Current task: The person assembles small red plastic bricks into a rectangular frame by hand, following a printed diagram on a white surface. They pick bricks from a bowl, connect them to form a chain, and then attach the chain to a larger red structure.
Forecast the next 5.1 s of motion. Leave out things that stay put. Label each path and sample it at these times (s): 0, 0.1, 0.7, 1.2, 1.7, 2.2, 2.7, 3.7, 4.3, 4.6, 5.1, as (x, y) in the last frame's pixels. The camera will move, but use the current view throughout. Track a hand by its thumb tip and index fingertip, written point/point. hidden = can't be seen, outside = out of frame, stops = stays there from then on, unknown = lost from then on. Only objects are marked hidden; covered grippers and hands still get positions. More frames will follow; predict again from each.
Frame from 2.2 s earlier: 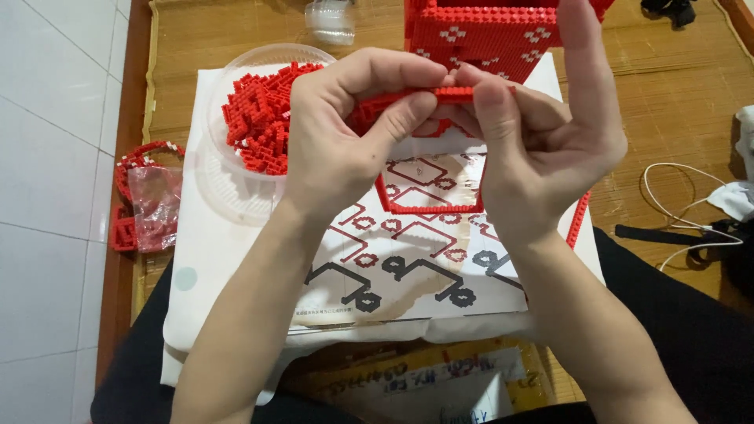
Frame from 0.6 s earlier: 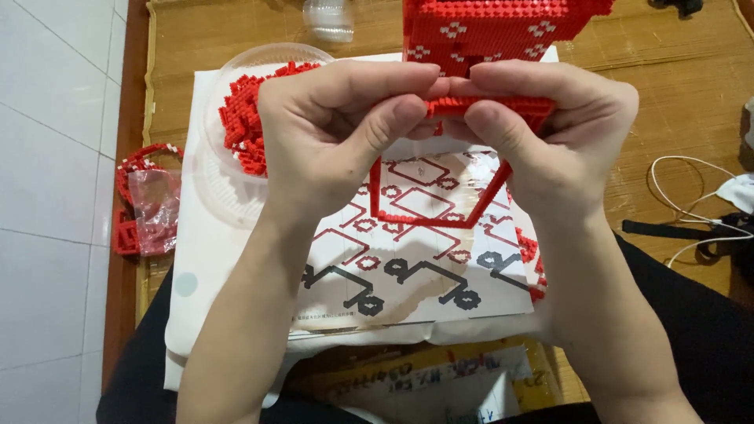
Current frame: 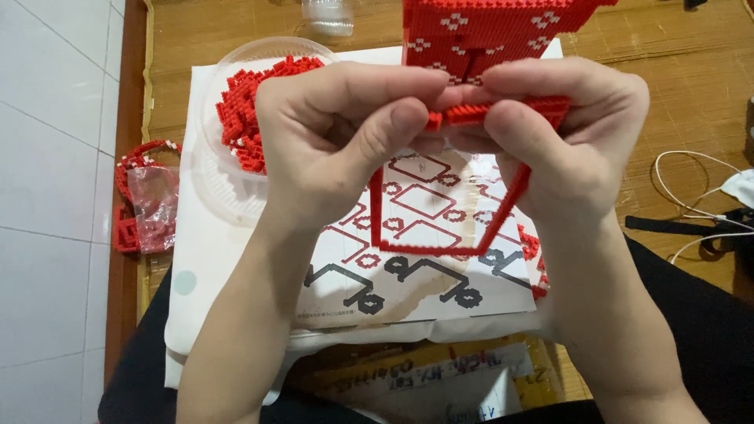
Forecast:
red rectangular brick frame: (454, 179) (456, 189) (463, 184) (459, 186) (464, 176) (464, 175) (461, 170) (457, 158) (452, 149) stops
left hand: (418, 114)/(439, 82) (426, 128)/(439, 95) (474, 134)/(444, 115) (466, 135)/(443, 115) (441, 137)/(445, 101) (436, 132)/(435, 96) (432, 125)/(434, 96) (437, 112)/(440, 81) (442, 103)/(428, 85) (439, 100)/(427, 94) (439, 104)/(423, 111)
right hand: (486, 107)/(487, 78) (498, 113)/(493, 87) (507, 106)/(508, 94) (503, 108)/(500, 95) (510, 108)/(517, 100) (503, 103)/(512, 100) (496, 102)/(507, 96) (475, 89)/(485, 76) (461, 86)/(474, 79) (456, 89)/(473, 79) (458, 88)/(479, 81)

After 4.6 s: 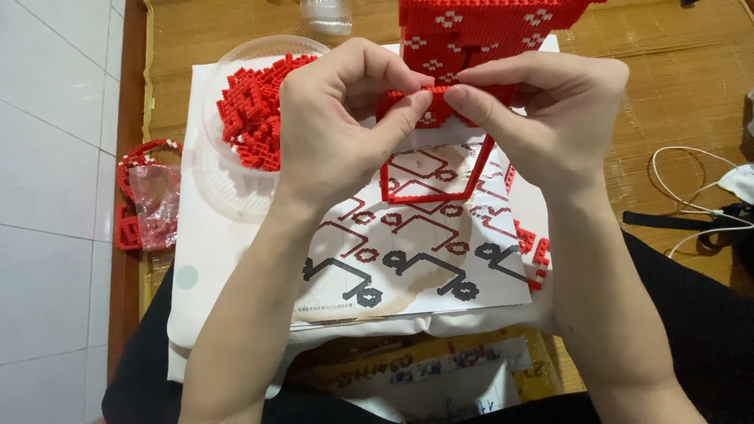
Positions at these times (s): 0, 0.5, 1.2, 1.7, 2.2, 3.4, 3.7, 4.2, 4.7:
red rectangular brick frame: (441, 145) (438, 146) (450, 151) (480, 172) (532, 134) (482, 147) (487, 143) (492, 144) (453, 188)
printed paper diagram sheet: (409, 231) (409, 231) (409, 231) (409, 231) (409, 231) (403, 264) (399, 262) (420, 271) (418, 276)
left hand: (429, 94)/(417, 89) (428, 98)/(413, 105) (436, 105)/(425, 96) (422, 129)/(412, 129) (438, 138)/(432, 137) (396, 154)/(402, 169) (374, 160)/(375, 171) (394, 140)/(402, 122) (343, 136)/(313, 128)
right hand: (447, 84)/(463, 74) (448, 83)/(469, 76) (449, 105)/(476, 79) (549, 256)/(450, 79) (565, 213)/(512, 46) (494, 211)/(471, 67) (501, 213)/(480, 58) (511, 223)/(489, 47) (485, 241)/(421, 110)

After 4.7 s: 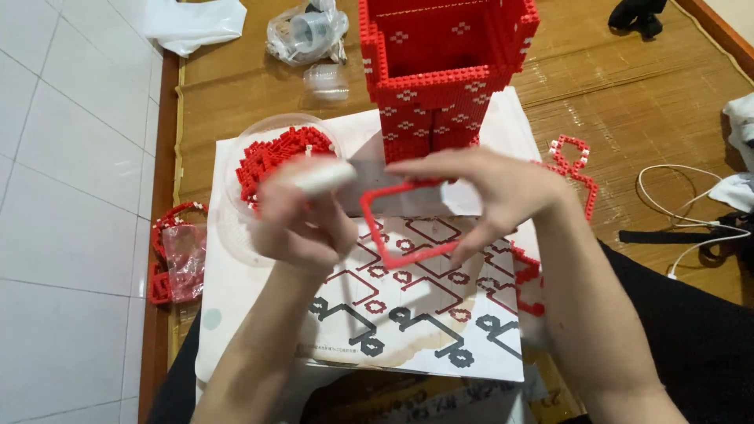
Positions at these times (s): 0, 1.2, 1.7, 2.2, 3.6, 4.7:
red rectangular brick frame: (422, 221) (419, 230) (411, 238) (401, 229) (375, 249) (375, 249)
small white plastic hammer: (320, 180) (362, 229) (359, 211) (347, 253) (340, 252) (332, 220)
left hand: (324, 192)/(300, 189) (358, 240)/(351, 247) (353, 222)/(351, 219) (339, 254)/(337, 266) (368, 313)/(334, 225) (321, 243)/(331, 228)
right hand: (454, 263)/(389, 165) (441, 280)/(391, 206) (414, 290)/(381, 209) (426, 275)/(395, 194) (435, 257)/(385, 185) (415, 291)/(371, 216)

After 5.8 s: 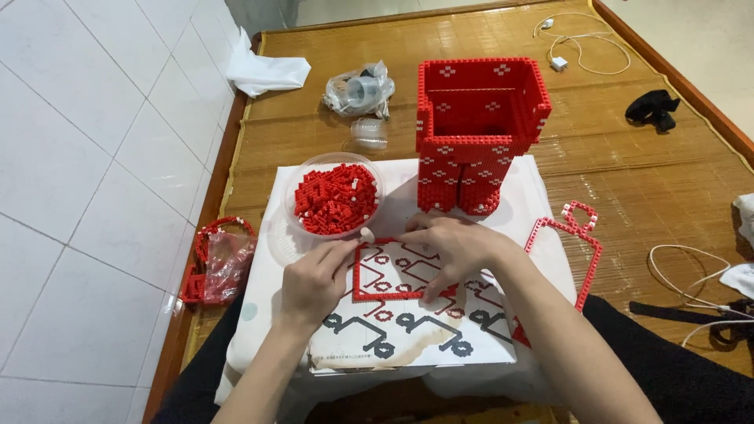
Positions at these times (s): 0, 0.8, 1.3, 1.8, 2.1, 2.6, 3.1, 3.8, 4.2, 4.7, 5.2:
red rectangular brick frame: (404, 269) (404, 269) (404, 269) (404, 269) (404, 269) (404, 269) (404, 269) (404, 269) (392, 252) (389, 249) (383, 256)
small white plastic hammer: (363, 237) (357, 252) (351, 254) (349, 249) (354, 246) (363, 253) (363, 279) (363, 287) (361, 295) (351, 293) (337, 272)
left hand: (349, 252)/(358, 244) (348, 262)/(354, 251) (346, 263)/(347, 257) (342, 262)/(353, 250) (341, 262)/(353, 248) (353, 262)/(362, 250) (353, 282)/(358, 284) (344, 277)/(333, 291) (338, 273)/(327, 290) (330, 253)/(322, 276) (361, 333)/(354, 241)
right hand: (425, 303)/(400, 239) (424, 298)/(398, 235) (427, 301)/(401, 239) (428, 301)/(400, 240) (427, 302)/(399, 239) (424, 302)/(396, 239) (425, 299)/(400, 239) (426, 297)/(399, 236) (435, 293)/(399, 228) (443, 285)/(398, 206) (426, 296)/(385, 221)

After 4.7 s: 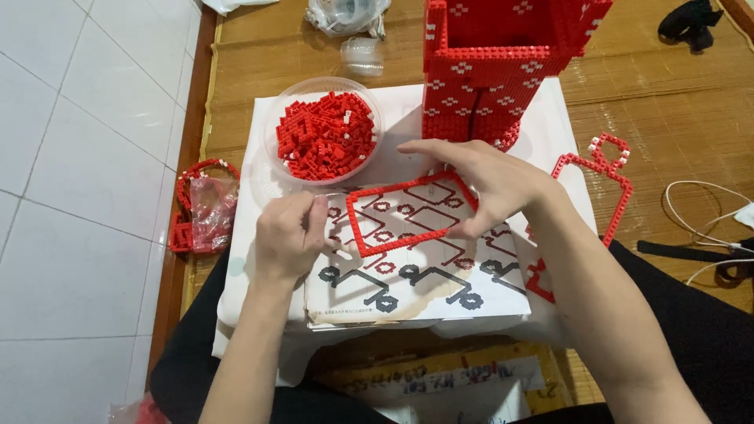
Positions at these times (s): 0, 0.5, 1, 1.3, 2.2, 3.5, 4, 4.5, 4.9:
red rectangular brick frame: (412, 212) (400, 220) (407, 229) (409, 228) (350, 182) (412, 121) (429, 112) (422, 116) (441, 127)
red brick frame with two red-and-white loops: (581, 213) (581, 213) (581, 213) (581, 213) (568, 234) (415, 115) (426, 97) (419, 103) (433, 98)
small white plastic hammer: (350, 249) (335, 229) stops
left hand: (323, 199)/(316, 225) (363, 288)/(351, 185) (374, 277)/(368, 198) (376, 277)/(371, 198) (290, 319)/(190, 195) (366, 182)/(345, 80) (343, 141)/(300, 39) (337, 118)/(334, 91) (376, 203)/(388, 118)
right hand: (456, 234)/(402, 142) (436, 246)/(387, 160) (406, 225)/(401, 188) (538, 136)/(601, 119) (674, 129)/(679, 117) (489, 133)/(521, 85) (502, 116)/(544, 87) (492, 129)/(534, 89) (505, 134)/(538, 92)

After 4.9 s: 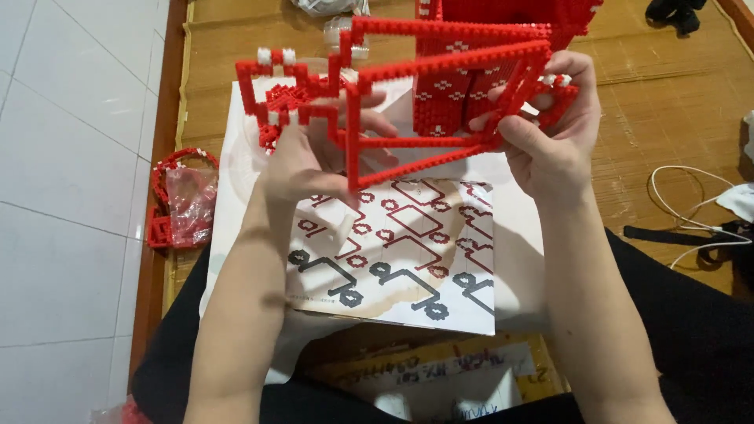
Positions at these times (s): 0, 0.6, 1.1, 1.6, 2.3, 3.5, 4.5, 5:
red rectangular brick frame: (438, 114) (433, 82) (411, 189) (411, 202) (421, 226) stops
red brick frame with two red-and-white loops: (430, 82) (432, 77) (436, 90) (445, 73) (466, 60) (473, 80) (483, 104) (482, 108)
left hand: (370, 197)/(382, 105) (351, 158)/(373, 121) (363, 137)/(373, 101) (362, 126)/(383, 85) (400, 127)/(385, 66) (378, 154)/(363, 85) (381, 178)/(361, 96) (388, 175)/(364, 98)
right hand: (507, 122)/(543, 75) (500, 124)/(538, 75) (556, 108)/(534, 93) (565, 88)/(531, 68) (588, 79)/(559, 60) (682, 91)/(579, 53) (692, 106)/(586, 77) (692, 104)/(585, 78)

